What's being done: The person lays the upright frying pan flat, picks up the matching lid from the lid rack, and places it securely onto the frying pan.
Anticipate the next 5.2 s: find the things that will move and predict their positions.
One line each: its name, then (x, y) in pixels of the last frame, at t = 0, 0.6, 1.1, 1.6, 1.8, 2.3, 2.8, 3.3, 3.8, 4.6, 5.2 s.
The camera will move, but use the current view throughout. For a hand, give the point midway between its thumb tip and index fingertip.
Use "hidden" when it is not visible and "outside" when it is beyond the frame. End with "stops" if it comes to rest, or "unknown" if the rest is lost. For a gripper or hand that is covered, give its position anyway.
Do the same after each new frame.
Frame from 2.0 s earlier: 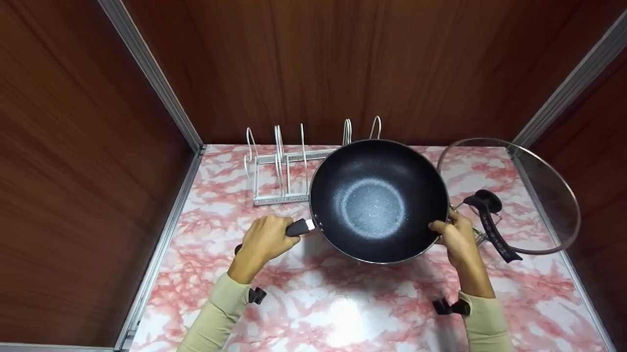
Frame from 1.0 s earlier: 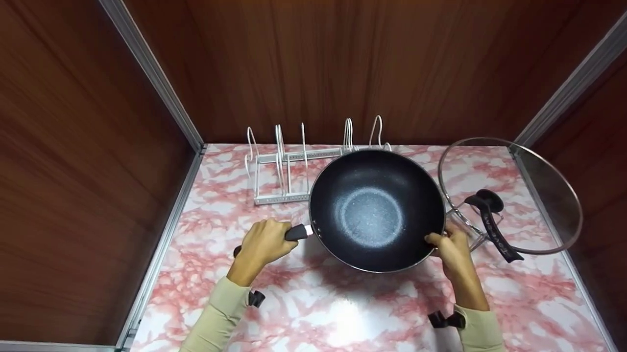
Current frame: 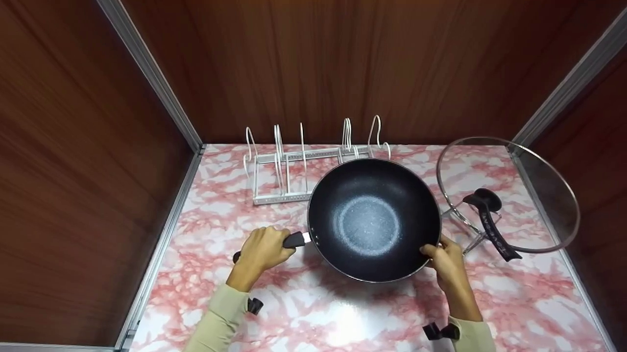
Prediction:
black frying pan: (374, 220) (372, 226) (370, 230) (367, 232) (367, 233) (365, 235) stops
right hand: (429, 237) (426, 244) (423, 248) (420, 250) (419, 251) (416, 253) (414, 255) stops

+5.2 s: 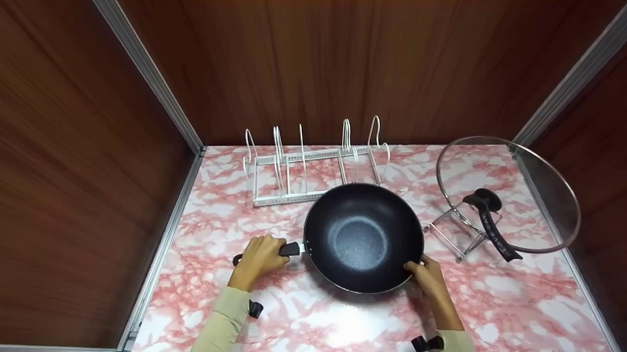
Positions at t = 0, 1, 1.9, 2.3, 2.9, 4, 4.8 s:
left hand: (287, 253) (298, 245) (315, 224) (331, 215) (355, 207) (395, 205) (421, 204)
right hand: (412, 257) (416, 252) (426, 250) (430, 243) (441, 233) (453, 223) (471, 215)

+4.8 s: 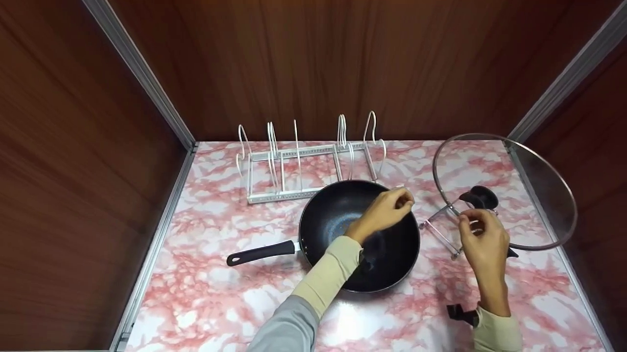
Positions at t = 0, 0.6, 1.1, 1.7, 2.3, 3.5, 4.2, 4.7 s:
left hand: (417, 201) (434, 201) (440, 201) (446, 199) (454, 204) stops
right hand: (468, 212) (478, 210) (486, 209) (490, 210) (483, 217) stops

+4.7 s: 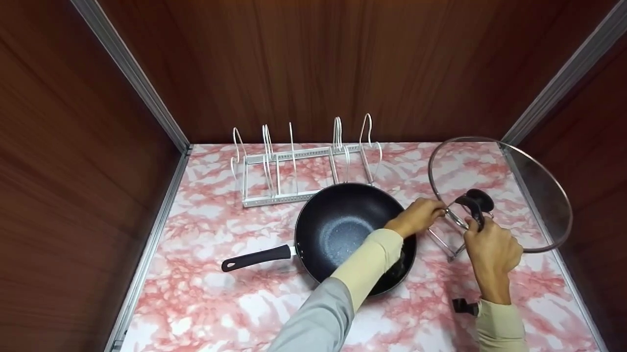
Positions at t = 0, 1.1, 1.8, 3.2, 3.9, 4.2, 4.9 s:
glass lid with black handle: (500, 195) (504, 190) (510, 186) (521, 183) (530, 182) (534, 181) (536, 178)
right hand: (478, 217) (485, 214) (491, 214) (498, 212) (503, 212) (506, 210) (508, 209)

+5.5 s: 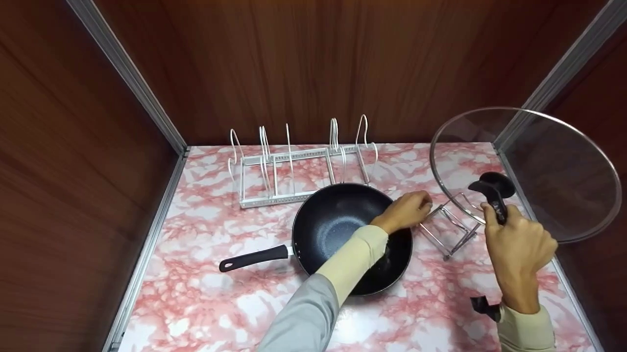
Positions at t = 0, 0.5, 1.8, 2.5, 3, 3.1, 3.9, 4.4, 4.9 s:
glass lid with black handle: (525, 176) (526, 176) (509, 177) (492, 181) (477, 186) (474, 187) (453, 195) (435, 204) (425, 209)
left hand: (435, 201) (430, 196) (410, 187) (392, 188) (383, 189) (381, 189) (362, 190) (345, 195) (332, 196)
right hand: (501, 208) (503, 208) (496, 205) (488, 210) (478, 214) (477, 214) (466, 218) (453, 219) (447, 223)

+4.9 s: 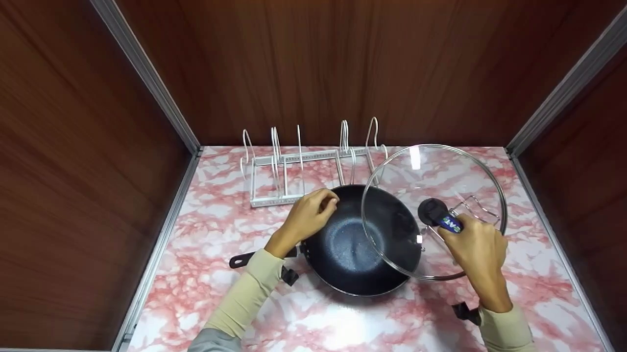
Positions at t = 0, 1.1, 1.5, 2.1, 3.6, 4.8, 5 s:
glass lid with black handle: (434, 212) (418, 218) (412, 220) (406, 223) (390, 227) (376, 230) (375, 231)
left hand: (341, 197) (311, 209) (303, 213) (301, 224) (291, 255) stops
right hand: (456, 227) (438, 223) (434, 225) (429, 226) (414, 228) (399, 225) (398, 226)

